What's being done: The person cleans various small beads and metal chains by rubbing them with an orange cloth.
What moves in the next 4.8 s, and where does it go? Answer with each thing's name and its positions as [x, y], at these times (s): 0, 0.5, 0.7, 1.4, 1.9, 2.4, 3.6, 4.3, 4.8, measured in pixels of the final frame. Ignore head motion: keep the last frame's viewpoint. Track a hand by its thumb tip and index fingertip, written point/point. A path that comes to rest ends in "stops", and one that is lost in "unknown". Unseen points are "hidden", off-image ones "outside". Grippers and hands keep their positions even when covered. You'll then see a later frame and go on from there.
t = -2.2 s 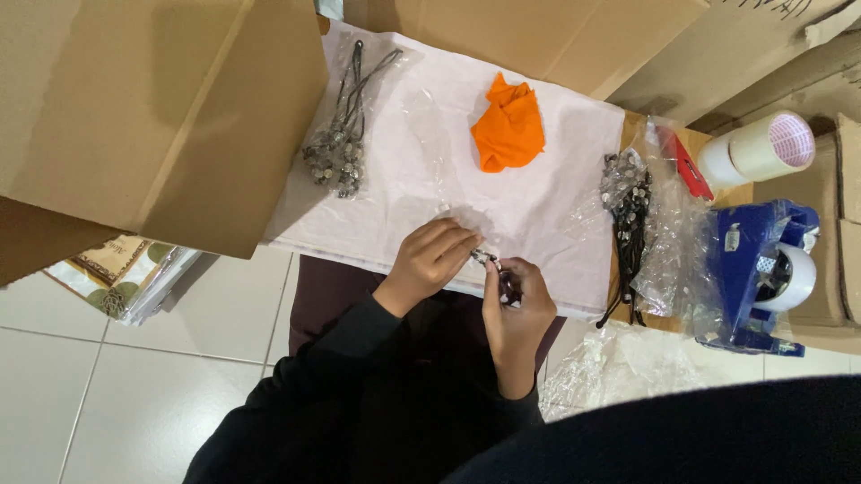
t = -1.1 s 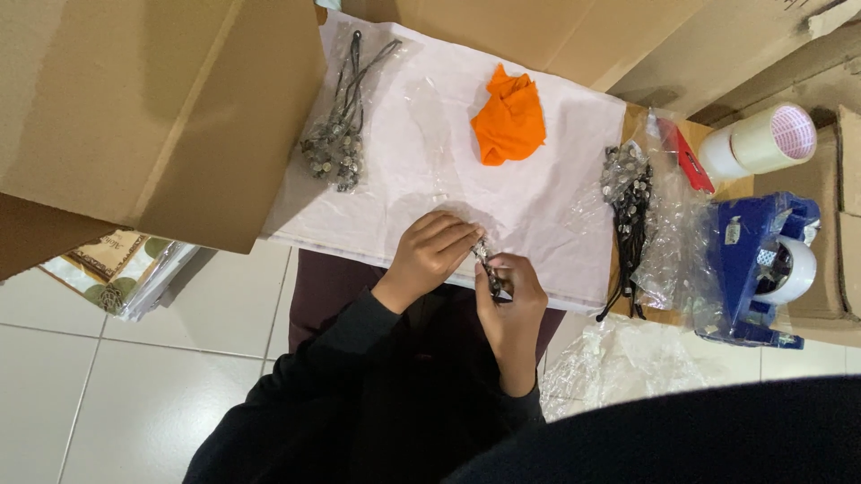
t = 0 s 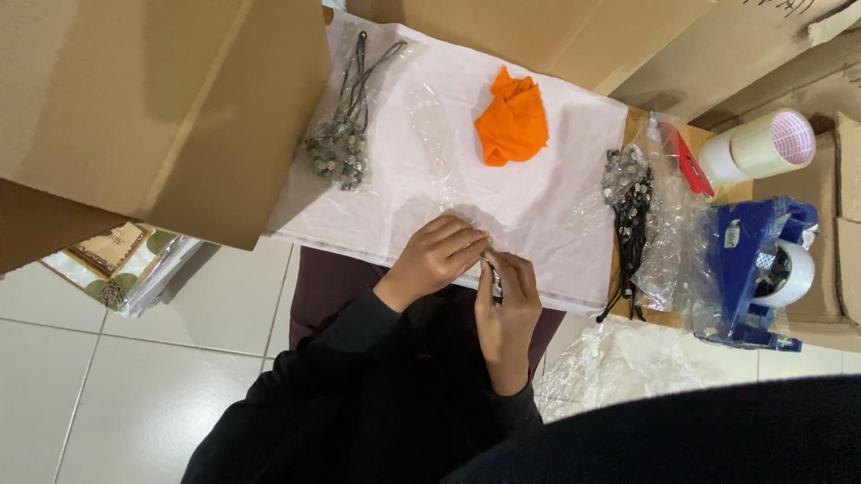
black cord necklace with silver beads: [495, 276] [496, 278] [497, 260] [546, 235] [577, 203] [569, 183] [586, 186] [584, 180] [579, 182]
narrow clear plastic bag: [439, 155] [435, 165] [437, 178] [496, 240] [536, 220] [535, 195] [553, 193] stops
left hand: [487, 243]/[489, 243] [489, 256]/[488, 254] [497, 259]/[503, 248] [520, 255]/[523, 258] [568, 240]/[572, 232] [577, 196]/[587, 190] [597, 202]/[603, 185] [592, 203]/[593, 189] [599, 203]/[597, 192]
right hand: [486, 261]/[486, 257] [484, 266]/[489, 263] [499, 264]/[494, 261] [569, 233]/[563, 224] [588, 193]/[585, 181] [572, 197]/[589, 172] [602, 177]/[598, 166] [603, 173]/[599, 170] [617, 170]/[604, 174]

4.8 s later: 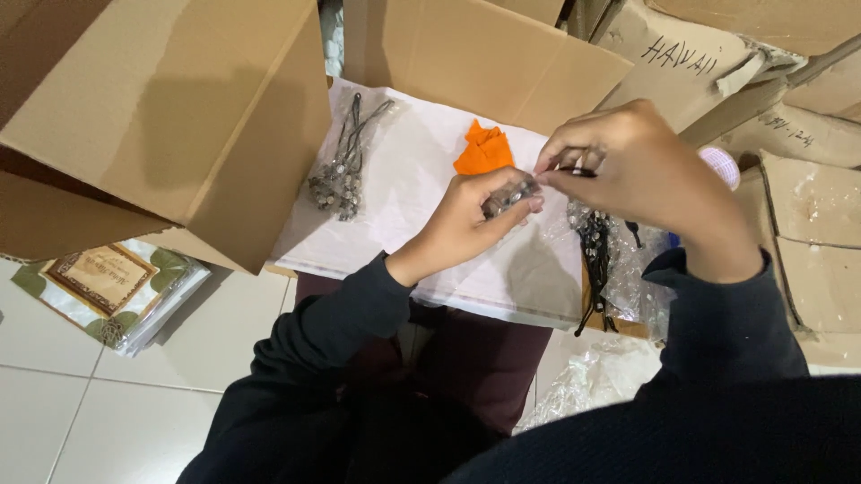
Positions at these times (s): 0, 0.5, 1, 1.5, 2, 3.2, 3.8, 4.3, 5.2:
black cord necklace with silver beads: [522, 190] [521, 176] [513, 189] [504, 201] [503, 191] [502, 167] [521, 140] [538, 139] [529, 153]
narrow clear plastic bag: [504, 202] [497, 199] [497, 203] [498, 206] [498, 196] [502, 172] [492, 187] [530, 157] [532, 145]
left hand: [539, 205]/[537, 198] [531, 197]/[530, 191] [535, 204]/[531, 197] [535, 202]/[538, 200] [539, 188]/[542, 189] [539, 168]/[546, 160] [505, 205]/[510, 177] [532, 160]/[547, 155] [531, 135]/[554, 130]
right hand: [547, 178]/[538, 181] [567, 164]/[561, 157] [564, 162]/[560, 159] [538, 178]/[535, 176] [537, 158]/[544, 157] [532, 132]/[567, 83] [568, 83]/[641, 37] [572, 82]/[594, 59] [567, 119]/[572, 102]

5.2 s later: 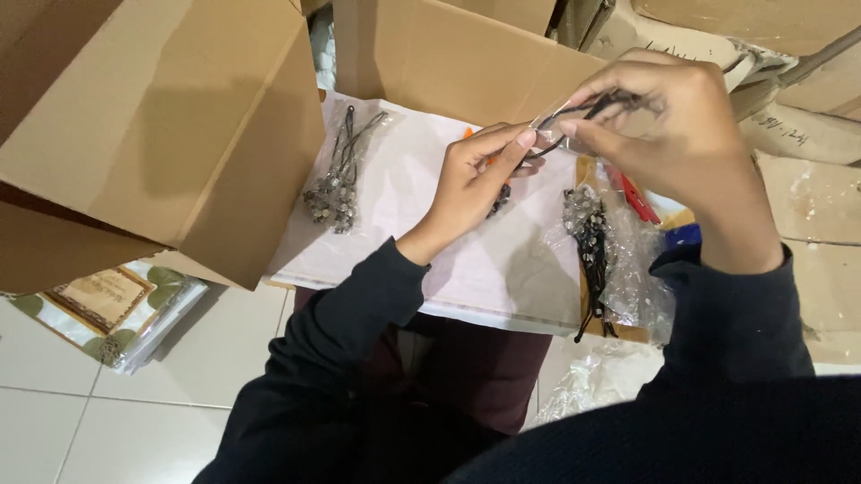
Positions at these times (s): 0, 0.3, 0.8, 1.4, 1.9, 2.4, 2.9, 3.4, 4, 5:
black cord necklace with silver beads: [525, 159] [542, 165] [549, 151] [518, 156] [494, 219] [469, 243] [447, 233] [455, 232] [467, 214] [470, 213]
narrow clear plastic bag: [527, 151] [545, 163] [580, 120] [562, 123] [543, 192] [494, 255] [469, 245] [469, 242] [471, 225] [472, 227]
left hand: [526, 141]/[549, 135] [512, 171]/[517, 135] [437, 182]/[441, 171] [425, 180]/[429, 169] [457, 234]/[460, 217] [456, 237]/[456, 217] [519, 309]/[530, 267] [495, 308]/[530, 268] [493, 292]/[494, 284] [489, 287]/[490, 280]
right hand: [561, 124]/[566, 107] [565, 122]/[567, 112] [636, 64]/[641, 64] [665, 29]/[656, 37] [694, 116]/[675, 133] [566, 285]/[569, 283] [528, 296]/[552, 269] [493, 303]/[522, 272] [486, 336]/[510, 306] [756, 344]/[743, 345]

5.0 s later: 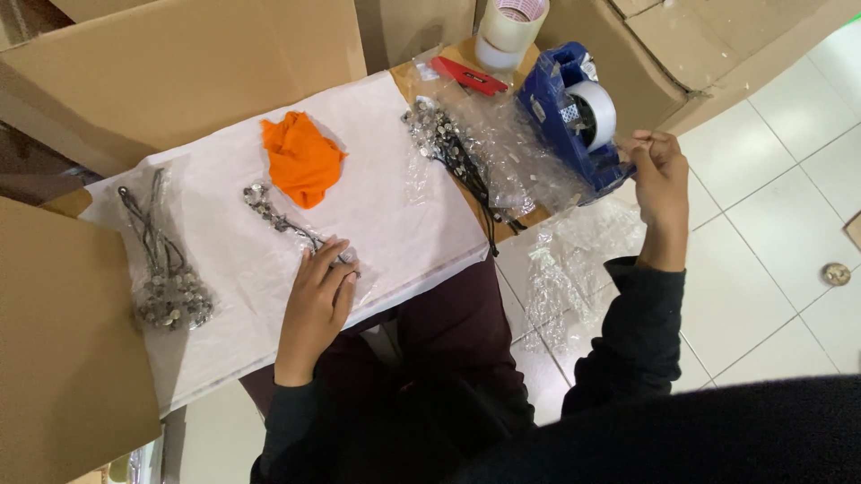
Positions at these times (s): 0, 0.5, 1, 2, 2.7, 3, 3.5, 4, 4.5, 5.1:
right hand: [636, 150]/[627, 158] [650, 149]/[651, 135] [681, 172]/[681, 150] [626, 167]/[631, 193] [629, 161]/[625, 187] [628, 158]/[625, 182] [629, 158]/[628, 165] [627, 159]/[624, 181] [626, 161]/[627, 166] [623, 161]/[626, 186]

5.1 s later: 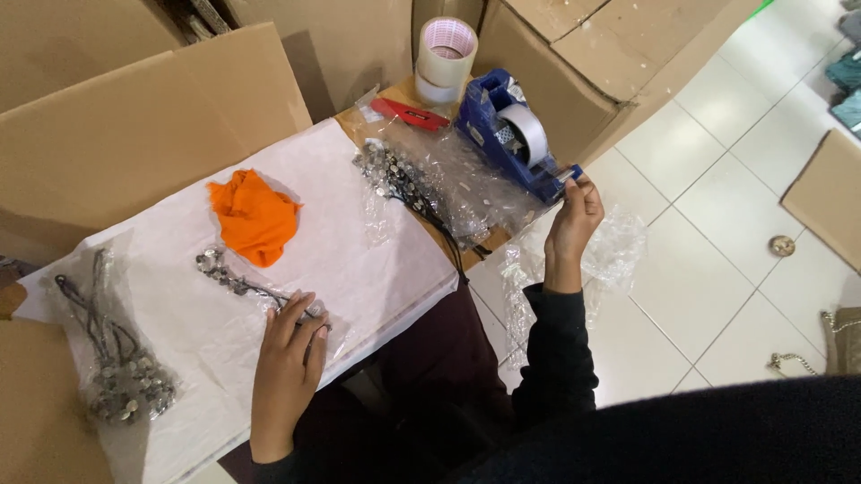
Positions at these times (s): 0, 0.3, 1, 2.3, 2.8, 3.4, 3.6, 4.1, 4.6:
black cord necklace with silver beads: [239, 285] [238, 288] [234, 288] [203, 308] [200, 305] [204, 300] stops
narrow clear plastic bag: [258, 292] [256, 294] [255, 294] [227, 313] [226, 311] [228, 304] stops
piece of clear tape: [565, 176] [564, 176] [565, 176] [301, 325] [286, 340] [285, 333] [285, 329] [282, 326] [288, 322]
left hand: [322, 333]/[329, 319] [319, 335]/[329, 323] [317, 336]/[327, 326] [283, 356]/[276, 343] [273, 359]/[277, 340] [282, 337]/[278, 336] [276, 329]/[278, 331] [270, 329]/[270, 326] [275, 323]/[276, 323]
right hand: [569, 181]/[576, 205] [573, 181]/[577, 200] [569, 183]/[579, 202] [303, 335]/[307, 307] [294, 337]/[292, 332] [301, 338]/[298, 330] [294, 341]/[295, 328] [292, 322]/[302, 322] [299, 325]/[308, 320]

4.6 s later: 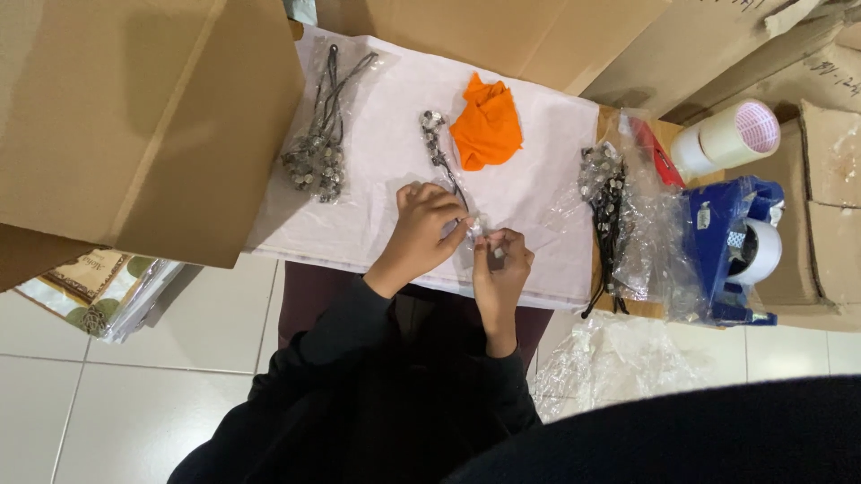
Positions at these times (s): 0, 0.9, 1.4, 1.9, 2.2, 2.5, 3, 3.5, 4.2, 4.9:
black cord necklace with silver beads: [440, 159] [437, 156] [436, 161] [335, 168] [299, 157] [317, 136] hidden hidden hidden hidden
narrow clear plastic bag: [449, 175] [445, 173] [446, 180] [325, 156] [290, 116] [325, 93] [327, 104] [329, 113] stops
black cord necklace with silver beads: hidden hidden hidden hidden hidden hidden hidden hidden [698, 234] [654, 127]
left hand: [468, 223]/[467, 223] [474, 231]/[481, 221] [460, 280]/[475, 226] [294, 121]/[317, 123] [281, 60]/[319, 40] [352, 39]/[355, 46] [390, 61]/[375, 14] [522, 201]/[527, 157] [545, 182]/[543, 142] [620, 167]/[632, 141]
right hand: [482, 240]/[490, 242] [475, 239]/[474, 226] [474, 250]/[481, 236] [455, 280]/[460, 267] [462, 300]/[464, 291] [487, 300]/[492, 291] [586, 320]/[594, 313] [604, 235]/[621, 223] [748, 210]/[741, 206] [745, 74]/[739, 42]

